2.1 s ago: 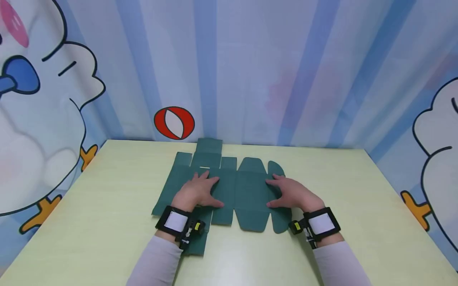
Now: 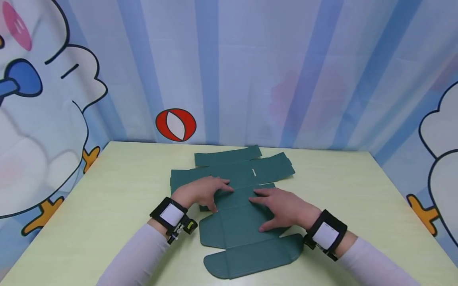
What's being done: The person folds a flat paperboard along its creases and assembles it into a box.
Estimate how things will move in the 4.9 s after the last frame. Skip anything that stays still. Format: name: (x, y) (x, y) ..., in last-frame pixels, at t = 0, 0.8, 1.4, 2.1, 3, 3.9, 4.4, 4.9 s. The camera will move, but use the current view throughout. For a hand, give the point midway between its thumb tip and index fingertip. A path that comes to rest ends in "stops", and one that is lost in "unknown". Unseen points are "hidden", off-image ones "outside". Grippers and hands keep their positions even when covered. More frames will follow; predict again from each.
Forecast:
dark green paperboard box blank: (240, 199) (244, 196) (245, 194) (245, 194) (244, 193) (245, 192) (247, 187) (247, 182)
left hand: (226, 197) (234, 209) stops
right hand: (253, 209) (254, 202) (250, 198) (253, 189) (270, 163) (279, 153) (282, 151) (282, 155)

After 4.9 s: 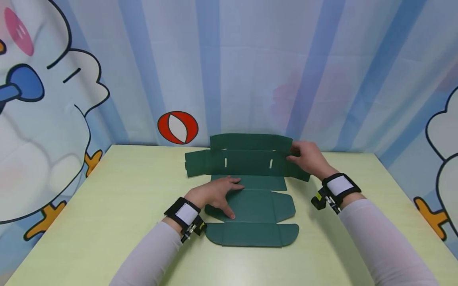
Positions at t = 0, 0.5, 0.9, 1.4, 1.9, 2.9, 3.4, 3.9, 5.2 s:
left hand: (240, 197) (239, 198) (245, 185) (251, 141) (251, 145) (249, 157) stops
right hand: (285, 157) (285, 160) (286, 160) (285, 161) (284, 161) (283, 157) (283, 157) (283, 156) (269, 162)

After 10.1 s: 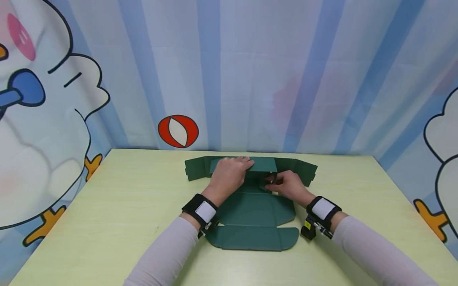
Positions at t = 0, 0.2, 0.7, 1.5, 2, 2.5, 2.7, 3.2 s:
right hand: (265, 184) (265, 187) (262, 183) (267, 182) (282, 172) (290, 160) (291, 164) (293, 172)

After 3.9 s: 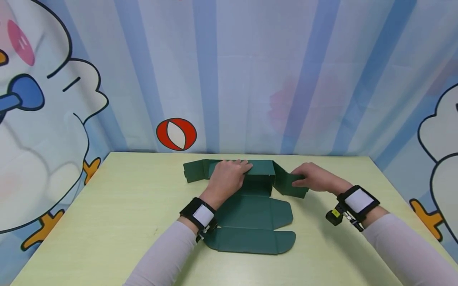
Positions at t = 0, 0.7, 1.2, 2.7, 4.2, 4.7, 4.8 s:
right hand: (290, 182) (281, 185) (280, 186) (282, 187) (263, 179) (264, 173) (265, 173)

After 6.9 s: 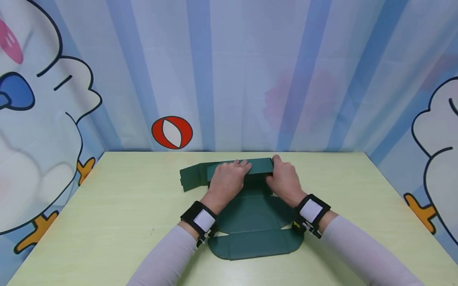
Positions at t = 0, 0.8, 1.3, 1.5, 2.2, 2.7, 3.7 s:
dark green paperboard box blank: (250, 197) (252, 198) (256, 196) stops
left hand: (247, 165) (247, 165) (241, 165) stops
right hand: (267, 166) (258, 165) (266, 164) (266, 164) (257, 167) stops

